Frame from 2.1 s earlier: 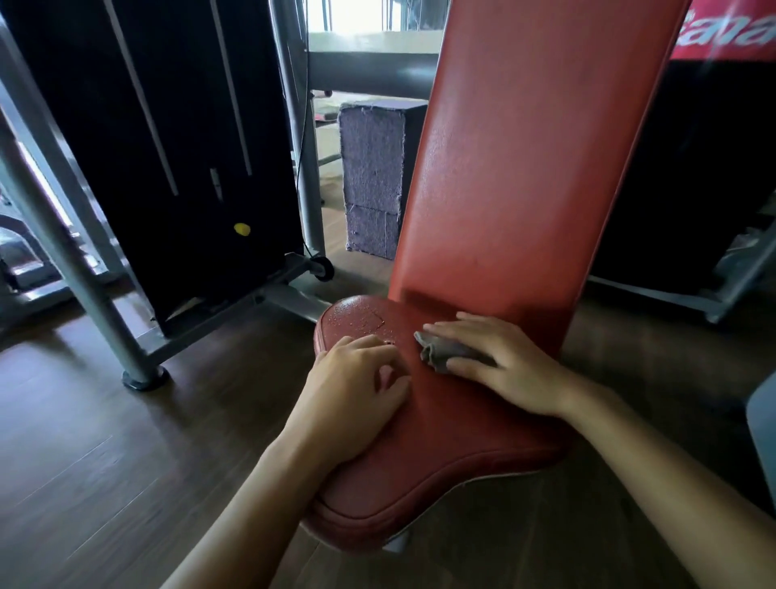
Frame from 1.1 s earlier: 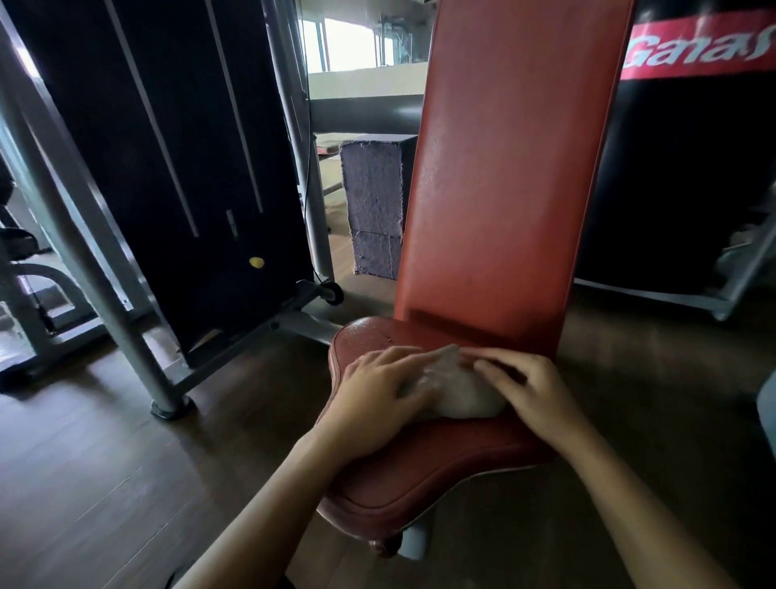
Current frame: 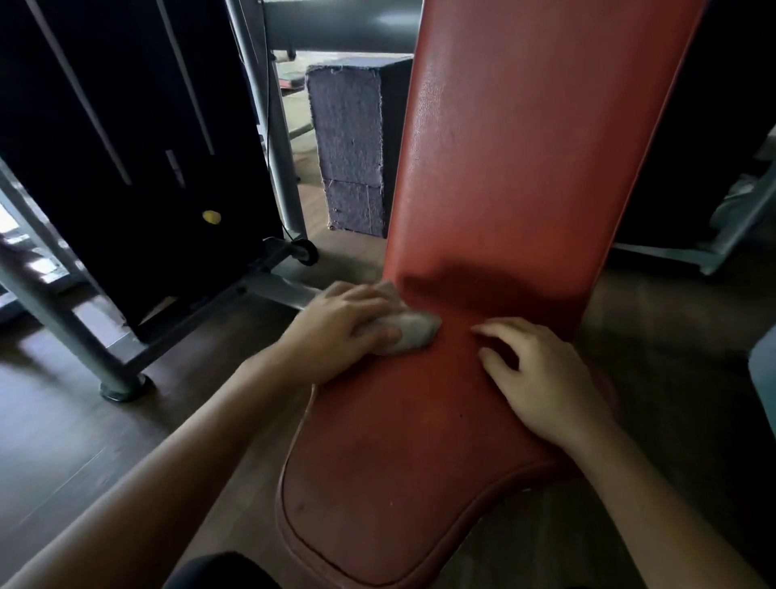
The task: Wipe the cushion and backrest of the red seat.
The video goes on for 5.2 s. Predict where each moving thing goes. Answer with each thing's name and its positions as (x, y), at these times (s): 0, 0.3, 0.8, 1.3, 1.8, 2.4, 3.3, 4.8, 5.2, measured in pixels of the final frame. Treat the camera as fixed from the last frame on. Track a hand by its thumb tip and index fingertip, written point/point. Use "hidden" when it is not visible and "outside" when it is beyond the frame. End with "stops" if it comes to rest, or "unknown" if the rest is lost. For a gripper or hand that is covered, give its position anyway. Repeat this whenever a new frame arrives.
gray cleaning cloth: (403, 325) (398, 313) (396, 311) (394, 340) (393, 330) (398, 330) (399, 330) (395, 318) (274, 370)
left hand: (399, 333)/(408, 310) (397, 316)/(401, 297) (394, 316)/(394, 296) (387, 344)/(396, 325) (387, 335)/(399, 316) (388, 333)/(406, 312) (411, 334)/(428, 309) (400, 326)/(406, 313) (269, 387)/(283, 354)
right hand: (480, 350)/(468, 327) (481, 346)/(469, 325) (480, 347)/(469, 328) (479, 349)/(470, 327) (477, 355)/(469, 330) (478, 353)/(471, 332) (479, 347)/(471, 335) (384, 408)/(404, 379) (395, 410)/(402, 382)

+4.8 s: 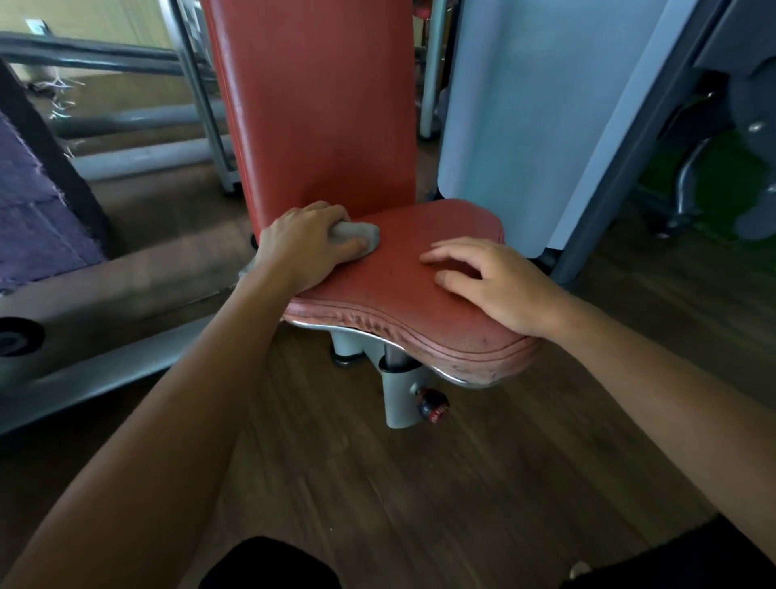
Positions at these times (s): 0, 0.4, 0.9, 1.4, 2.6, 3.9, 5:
gray cleaning cloth: (353, 237) (376, 298) (414, 352) (439, 359) (372, 328) (365, 339) (320, 331)
left hand: (371, 234)/(353, 230) (386, 310)/(370, 281) (425, 370)/(411, 346) (451, 372)/(434, 349) (383, 328)/(366, 312) (381, 337)/(366, 336) (334, 324)/(317, 325)
right hand: (436, 273)/(418, 255) (439, 270)/(418, 259) (449, 269)/(418, 260) (444, 272)/(417, 259) (435, 274)/(411, 266) (430, 269)/(412, 262) (390, 267)/(382, 265)

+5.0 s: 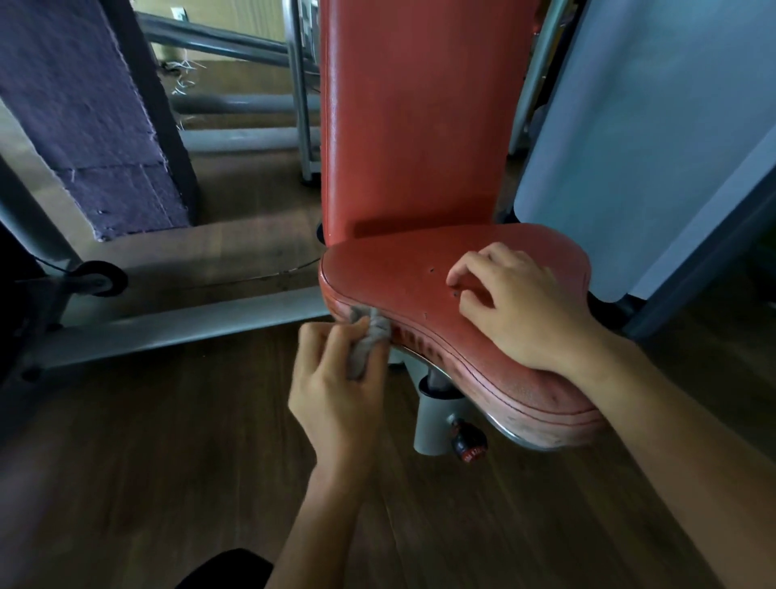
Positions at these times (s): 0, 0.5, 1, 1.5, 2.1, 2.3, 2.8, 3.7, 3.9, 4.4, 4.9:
gray cleaning cloth: (369, 341) (365, 345) (323, 330) (322, 338) (341, 348) (314, 329) (316, 337) (313, 329) (316, 301) (301, 328) (357, 267)
left hand: (384, 337)/(367, 334) (386, 339)/(368, 342) (339, 319)/(326, 320) (335, 324)/(325, 312) (350, 328)/(340, 318) (324, 305)/(317, 297) (313, 299)/(319, 290) (310, 287)/(319, 277) (313, 258)/(322, 252) (321, 270)/(333, 272) (354, 235)/(365, 226)
right hand: (457, 289)/(448, 284) (436, 285)/(412, 272) (429, 286)/(398, 268) (430, 289)/(397, 268) (425, 293)/(396, 273) (424, 292)/(395, 273) (424, 288)/(397, 271) (421, 287)/(398, 272) (421, 287)/(399, 271) (422, 286)/(402, 274) (514, 223)/(497, 210)

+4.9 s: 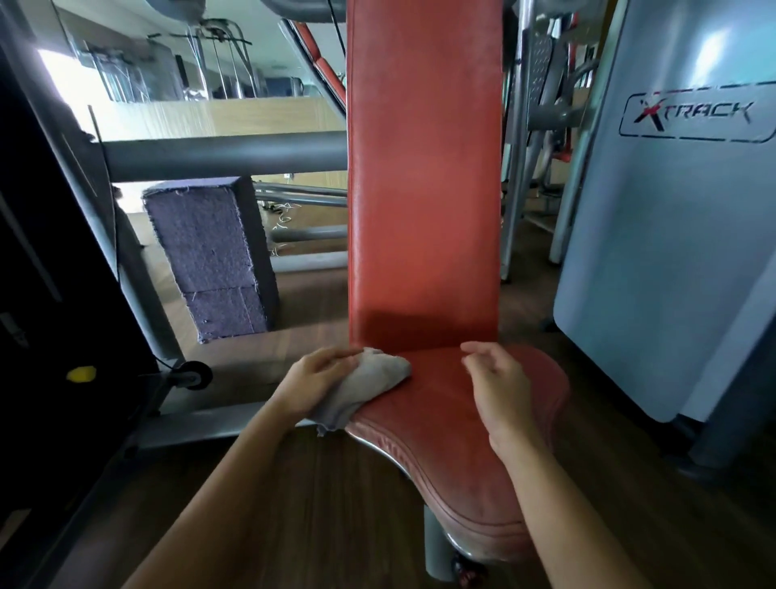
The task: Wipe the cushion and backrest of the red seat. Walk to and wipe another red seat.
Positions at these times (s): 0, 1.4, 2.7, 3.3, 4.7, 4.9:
gray cleaning cloth: (358, 384) (456, 413) (587, 173) hidden hidden hidden
left hand: (356, 360)/(366, 353) (384, 360)/(389, 365) (438, 176)/(438, 210) unknown
right hand: (473, 355)/(461, 344) (428, 384)/(466, 390) (563, 161)/(558, 154) unknown

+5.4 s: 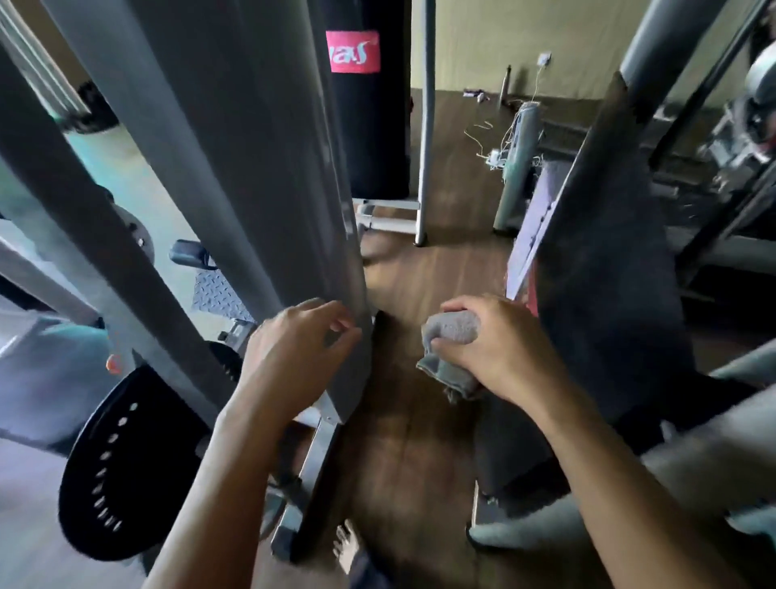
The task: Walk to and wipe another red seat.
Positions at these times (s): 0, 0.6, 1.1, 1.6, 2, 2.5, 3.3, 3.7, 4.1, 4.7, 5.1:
gray cleaning cloth: (449, 350) (446, 168) (470, 98) (485, 62) (501, 51) (516, 19) outside outside outside outside outside
left hand: (362, 323)/(356, 327) (399, 150)/(395, 154) (438, 81)/(435, 88) (459, 56)/(460, 59) (473, 48)/(472, 52) (491, 15)/(488, 21) outside outside outside outside (366, 1)/(366, 3)
right hand: (431, 339)/(438, 306) (435, 160)/(443, 152) (464, 91)/(468, 89) (476, 56)/(483, 50) (494, 46)/(500, 42) (510, 15)/(513, 12) outside outside outside outside outside

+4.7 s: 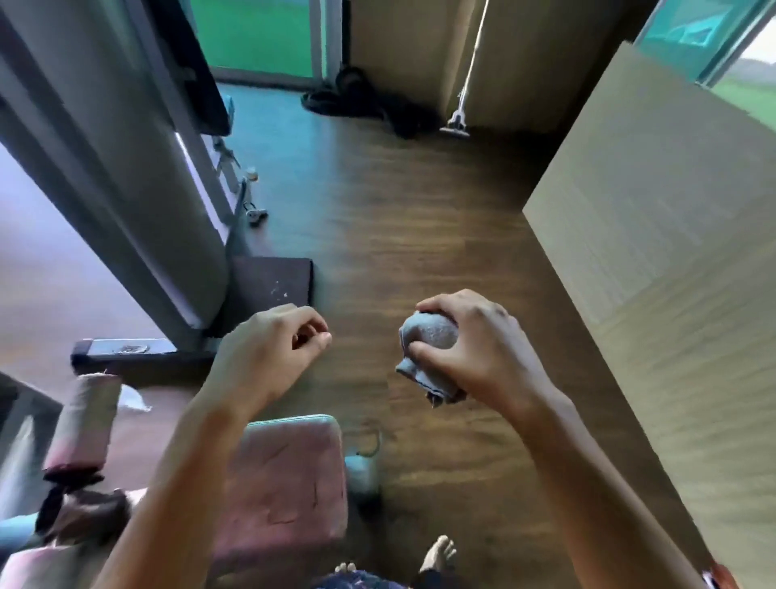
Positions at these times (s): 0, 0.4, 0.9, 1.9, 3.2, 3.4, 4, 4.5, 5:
gray cleaning cloth: (428, 355) (344, 308) (315, 351) (317, 496) (319, 482) (301, 475) (275, 492) (253, 531) (312, 450)
left hand: (327, 334)/(323, 336) (267, 343)/(261, 349) (280, 453)/(274, 462) (290, 551)/(283, 550) (282, 558)/(267, 557) (282, 556)/(269, 555) (283, 559)/(272, 554) (287, 564)/(276, 559) (284, 539)/(273, 549)
right hand: (411, 346)/(416, 311) (330, 309)/(312, 287) (309, 362)/(277, 354) (319, 502)/(302, 506) (337, 492)/(321, 500) (304, 489)/(294, 493) (271, 511)/(261, 515) (256, 549)/(237, 559) (324, 460)/(306, 470)

